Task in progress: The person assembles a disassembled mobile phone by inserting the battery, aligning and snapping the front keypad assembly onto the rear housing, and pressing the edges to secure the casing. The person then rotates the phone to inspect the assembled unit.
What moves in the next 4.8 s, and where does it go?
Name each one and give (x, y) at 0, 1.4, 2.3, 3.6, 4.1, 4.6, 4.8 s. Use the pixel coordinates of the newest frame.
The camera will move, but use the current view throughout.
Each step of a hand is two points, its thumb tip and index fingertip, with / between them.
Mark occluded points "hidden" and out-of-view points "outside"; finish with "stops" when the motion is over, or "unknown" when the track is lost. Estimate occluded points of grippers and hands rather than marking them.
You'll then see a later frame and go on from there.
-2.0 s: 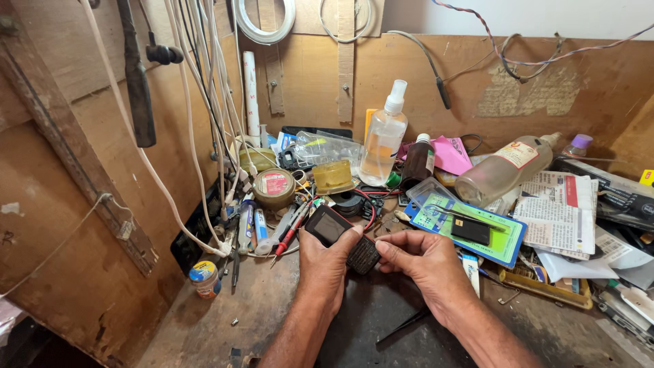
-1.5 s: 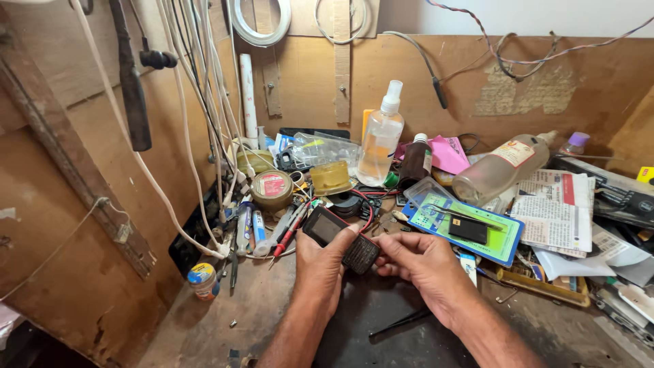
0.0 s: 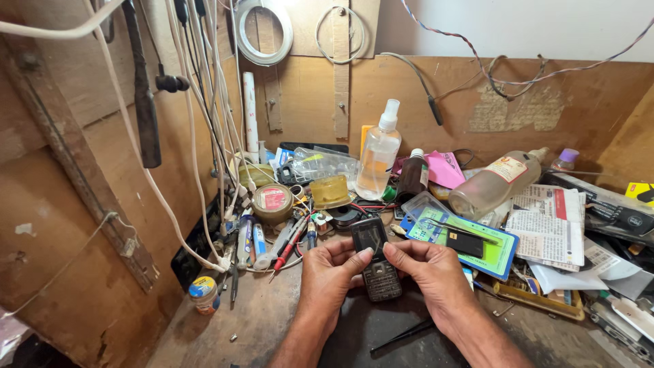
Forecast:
red and black keypad phone: (375, 260) (387, 243) (383, 251) (384, 248) (370, 239) (355, 243) (338, 236)
left hand: (370, 253)/(370, 241) (364, 248)/(365, 231) (363, 254)/(365, 231) (369, 262)/(368, 242) (375, 265)/(368, 245) (340, 229)/(359, 225) (321, 231)/(335, 215)
right hand: (390, 250)/(383, 254) (409, 240)/(409, 231) (404, 243)/(401, 236) (407, 239)/(401, 227) (413, 229)/(413, 210) (483, 228)/(477, 225) (491, 228)/(484, 226)

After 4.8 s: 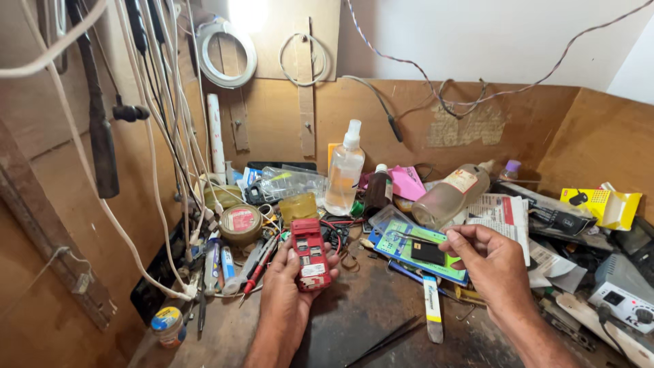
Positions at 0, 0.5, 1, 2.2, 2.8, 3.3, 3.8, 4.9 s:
red and black keypad phone: (310, 254) (318, 250) (345, 271) (332, 275) (336, 268) (343, 267) (342, 273) (342, 273)
left hand: (292, 249)/(306, 232) (318, 246)/(308, 226) (338, 268)/(340, 249) (323, 270)/(328, 258) (328, 266)/(336, 249) (337, 263)/(344, 246) (337, 272)/(344, 253) (337, 269)/(342, 255)
right hand: (452, 236)/(446, 235) (434, 242)/(435, 239) (423, 254)/(425, 248) (479, 228)/(479, 226) (428, 261)/(428, 248) (411, 263)/(423, 216) (415, 257)/(417, 237) (414, 270)/(421, 237)

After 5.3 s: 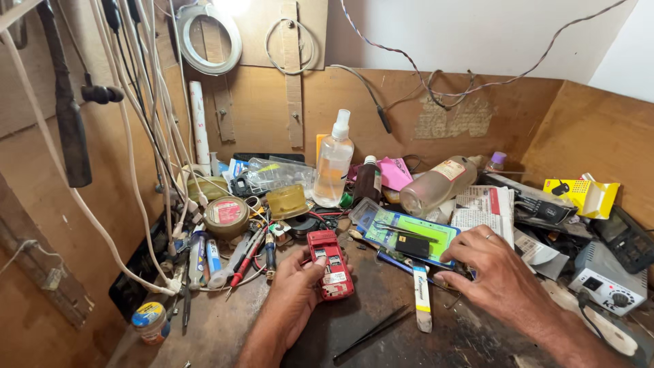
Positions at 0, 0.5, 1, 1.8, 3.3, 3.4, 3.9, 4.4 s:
red and black keypad phone: (330, 265) (329, 266) (330, 265) (331, 257) (320, 252) stops
black phone back cover: hidden hidden (435, 262) (422, 264) (334, 260) stops
left hand: (324, 261)/(331, 246) (323, 262)/(329, 246) (324, 261)/(331, 248) (328, 257)/(328, 238) (310, 245)/(324, 242) (309, 245)/(324, 242) (316, 254)/(324, 239) (316, 251)/(325, 238)
right hand: (440, 278)/(445, 259) (444, 267)/(442, 254) (430, 269)/(438, 252) (424, 287)/(433, 256) (328, 280)/(335, 253) (325, 288)/(337, 251) (332, 283)/(344, 250) (332, 276)/(346, 245)

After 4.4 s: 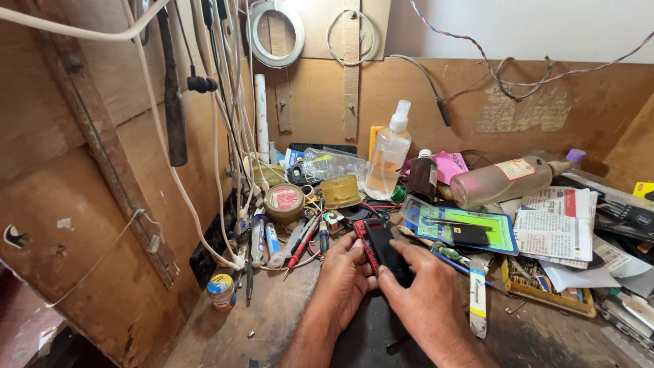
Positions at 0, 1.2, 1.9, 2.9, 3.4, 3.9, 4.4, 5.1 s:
red and black keypad phone: (366, 246) (372, 249) (373, 248) (370, 250) (375, 248) (383, 254) stops
black phone back cover: (387, 252) (374, 248) (374, 248) (371, 250) (376, 248) (384, 254) stops
left hand: (364, 243)/(374, 231) (374, 249)/(365, 228) (360, 237)/(364, 230) (370, 252)/(343, 216) (376, 253)/(354, 214) (349, 229)/(359, 228) (351, 233)/(358, 226) (356, 230)/(362, 228)
right hand: (381, 268)/(396, 239) (409, 258)/(408, 246) (375, 281)/(395, 254) (373, 285)/(394, 261) (373, 281)/(399, 246) (392, 288)/(407, 239) (389, 288)/(404, 245) (403, 269)/(406, 251)

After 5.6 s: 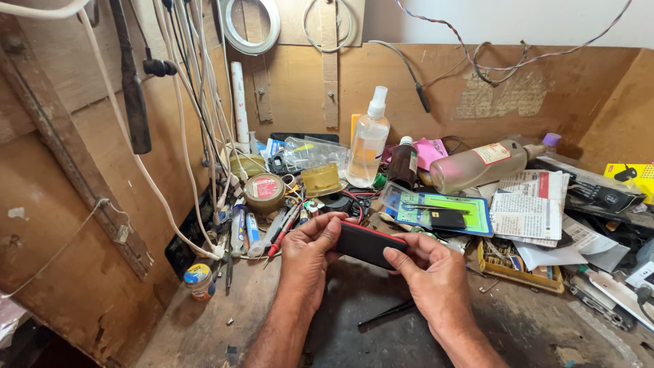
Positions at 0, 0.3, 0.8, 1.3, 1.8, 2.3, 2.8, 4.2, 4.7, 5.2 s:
black phone back cover: (366, 245) (366, 244) (365, 227) (367, 232) (361, 241) (364, 251) (361, 249) (362, 231) (367, 233) (371, 234)
right hand: (386, 252)/(387, 240) (389, 251)/(388, 236) (384, 247)/(382, 229) (375, 253)/(379, 231) (370, 251)/(378, 227) (369, 257)/(378, 242) (366, 260)/(375, 242) (374, 254)/(372, 231) (367, 253)/(366, 229) (376, 252)/(383, 229)

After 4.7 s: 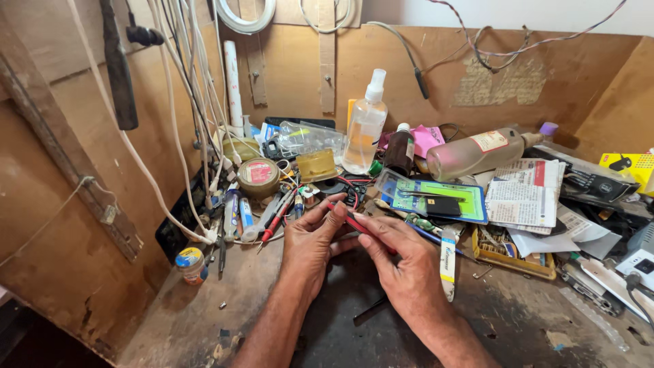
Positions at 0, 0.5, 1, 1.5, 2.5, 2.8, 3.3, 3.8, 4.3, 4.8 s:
red and black keypad phone: (360, 226) (365, 224) (363, 233) (361, 225) (349, 226) (356, 223) (349, 223) (345, 219) (348, 213) (346, 203)
black phone back cover: (362, 219) (367, 221) (365, 227) (363, 222) (351, 222) (358, 220) (350, 220) (342, 222) (348, 208) (346, 203)
left hand: (339, 207)/(344, 196) (336, 203)/(344, 203) (332, 204)/(343, 212) (346, 207)/(349, 199) (337, 208)/(333, 191) (351, 215)/(334, 188) (356, 218)/(338, 191) (353, 214)/(332, 195) (350, 204)/(347, 196) (351, 210)/(348, 199)
right hand: (362, 239)/(361, 215) (371, 239)/(378, 216) (374, 236)/(378, 232) (370, 239)/(380, 225) (368, 248)/(373, 226) (374, 243)/(380, 227) (382, 238)/(376, 231) (376, 233)/(375, 227) (367, 236)/(372, 215) (370, 228)/(374, 216)

